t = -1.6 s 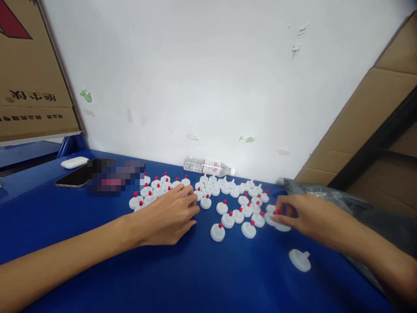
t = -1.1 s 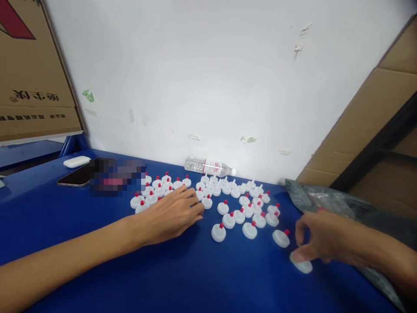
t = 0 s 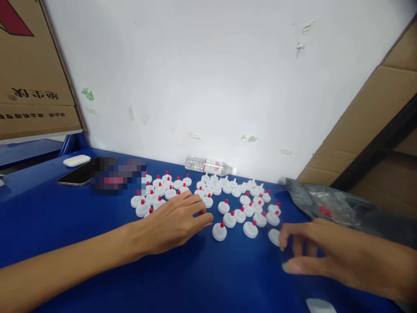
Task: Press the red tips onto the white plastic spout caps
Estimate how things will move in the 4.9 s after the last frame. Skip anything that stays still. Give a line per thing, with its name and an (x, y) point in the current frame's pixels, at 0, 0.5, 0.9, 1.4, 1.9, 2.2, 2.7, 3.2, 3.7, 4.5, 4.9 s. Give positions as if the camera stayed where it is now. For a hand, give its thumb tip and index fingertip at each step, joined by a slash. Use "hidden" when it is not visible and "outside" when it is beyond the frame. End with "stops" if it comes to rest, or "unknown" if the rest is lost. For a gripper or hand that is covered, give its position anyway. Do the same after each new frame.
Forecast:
white plastic spout cap: (320, 306) (292, 277) (220, 216) (221, 216) (228, 224) (230, 226) (232, 228) (227, 219) (202, 196) (200, 203) (202, 204)
left hand: (208, 221)/(208, 222) (205, 218)/(209, 221) (204, 212)/(213, 210) (211, 219)/(212, 214) (216, 224)/(220, 217) (216, 222)/(217, 219) (218, 223)/(220, 222) (217, 218)/(212, 215) (196, 195)/(195, 193) (195, 198)/(192, 199) (193, 200)/(192, 198)
right hand: (291, 262)/(284, 250) (291, 294)/(275, 279) (223, 226)/(212, 204) (225, 227)/(223, 214) (229, 234)/(229, 220) (229, 241)/(232, 226) (233, 241)/(235, 231) (225, 228)/(221, 210) (199, 195)/(196, 187) (194, 207)/(195, 192) (197, 210)/(198, 191)

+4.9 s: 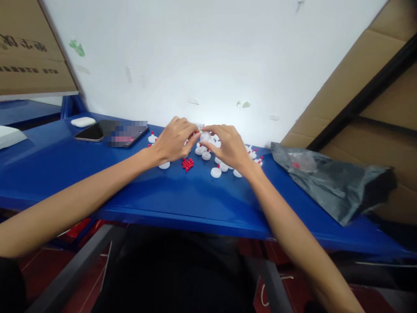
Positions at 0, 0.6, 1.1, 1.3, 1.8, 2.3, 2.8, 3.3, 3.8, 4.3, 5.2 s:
white plastic spout cap: (205, 137) (206, 137) (206, 137) (205, 138) (204, 142) (209, 147) (237, 127) (237, 125) (243, 123) (249, 123) (240, 126)
small red tip: hidden (198, 132) hidden hidden hidden hidden (232, 121) (233, 120) (237, 118) (243, 117) (234, 121)
left hand: (199, 136)/(197, 138) (204, 137)/(202, 136) (203, 134)/(199, 138) (202, 134)/(197, 139) (201, 137)/(194, 143) (207, 145)/(201, 148) (195, 130)/(193, 137) (196, 129)/(193, 136) (197, 131)/(195, 137) (198, 134)/(200, 139) (195, 130)/(195, 137)
right hand: (202, 143)/(202, 132) (205, 141)/(204, 130) (202, 143)/(202, 133) (202, 143)/(202, 133) (200, 146)/(201, 136) (208, 153)/(206, 143) (236, 131)/(234, 125) (236, 130)/(235, 124) (241, 128)/(239, 122) (248, 127)/(245, 121) (239, 130)/(236, 125)

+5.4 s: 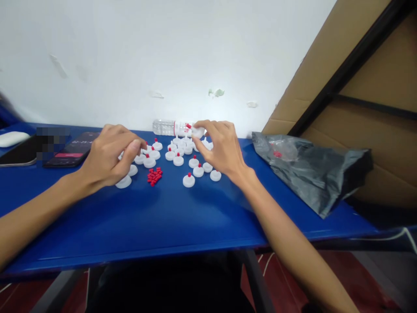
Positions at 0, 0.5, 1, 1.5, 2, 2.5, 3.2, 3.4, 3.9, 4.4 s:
white plastic spout cap: (197, 132) (198, 134) (170, 154) (200, 132) (237, 126) (242, 151) hidden hidden hidden hidden
small red tip: (188, 126) (190, 129) (159, 148) (188, 127) (229, 121) hidden hidden hidden hidden hidden
left hand: (136, 146)/(144, 152) (138, 147)/(144, 152) (155, 160)/(157, 159) (153, 159)/(156, 160) (148, 158)/(153, 162) (150, 161)/(158, 164) (152, 167)/(152, 175) (151, 167)/(154, 173) (150, 167)/(154, 174) (151, 161)/(157, 164)
right hand: (197, 138)/(194, 131) (198, 139)/(195, 131) (170, 159)/(168, 150) (198, 138)/(195, 132) (231, 127)/(232, 128) (244, 149)/(243, 148) (221, 137)/(216, 147) (224, 135)/(220, 148) (225, 132)/(223, 144) (216, 135)/(216, 134)

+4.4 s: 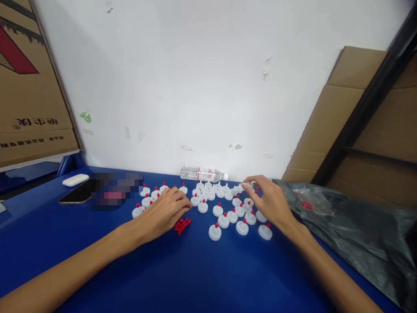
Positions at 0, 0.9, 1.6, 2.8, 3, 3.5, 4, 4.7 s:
white plastic spout cap: (248, 187) (214, 215) (214, 215) (209, 222) (209, 221) (237, 193) hidden hidden
left hand: (188, 207)/(191, 211) (201, 220)/(211, 219) (199, 215)/(209, 213) (201, 219)/(199, 231) (201, 218)/(199, 229) (193, 216)/(192, 216) (190, 220)/(189, 222) (190, 219)/(192, 224)
right hand: (246, 186)/(245, 185) (212, 226)/(208, 208) (213, 224)/(208, 209) (214, 226)/(206, 228) (212, 226)/(202, 226) (237, 192)/(233, 195) (232, 200)/(226, 205) (226, 188)/(238, 204)

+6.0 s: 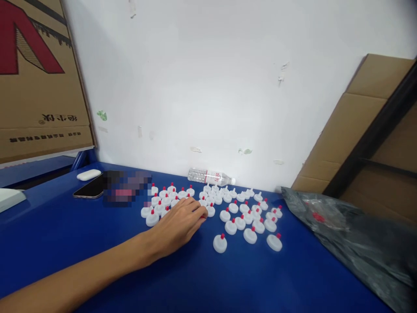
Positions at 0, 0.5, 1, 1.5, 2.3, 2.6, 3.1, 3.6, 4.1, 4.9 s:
white plastic spout cap: hidden hidden hidden (229, 210) (219, 219) (218, 219) (229, 213) hidden hidden hidden
left hand: (202, 217)/(204, 221) (203, 216)/(209, 215) (205, 219)/(207, 220) (205, 216)/(213, 215) (208, 217)/(208, 223) (207, 218)/(203, 231) (202, 209)/(204, 212) (199, 220)/(196, 221) (200, 218)/(196, 220) (201, 212)/(209, 212)

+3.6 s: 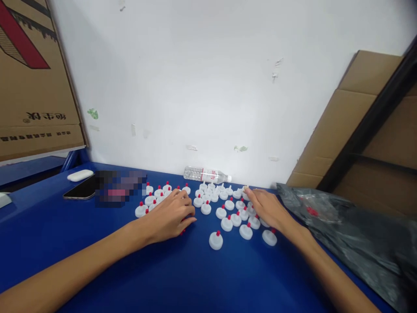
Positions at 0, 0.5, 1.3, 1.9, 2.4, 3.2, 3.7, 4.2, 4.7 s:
white plastic spout cap: hidden hidden (240, 194) (216, 209) (218, 208) (216, 211) (217, 210) (218, 219) (218, 211)
left hand: (195, 219)/(192, 220) (196, 216)/(192, 218) (196, 210)/(204, 210) (199, 212)/(209, 201) (201, 212)/(212, 201) (192, 211)/(209, 208) (192, 212)/(209, 212) (193, 213)/(210, 220) (199, 212)/(207, 212)
right hand: (246, 189)/(249, 205) (261, 183)/(253, 187) (236, 197)/(233, 192) (218, 220)/(212, 202) (219, 218)/(213, 202) (219, 221)/(214, 201) (218, 217)/(217, 202) (219, 223)/(214, 213) (222, 216)/(210, 205)

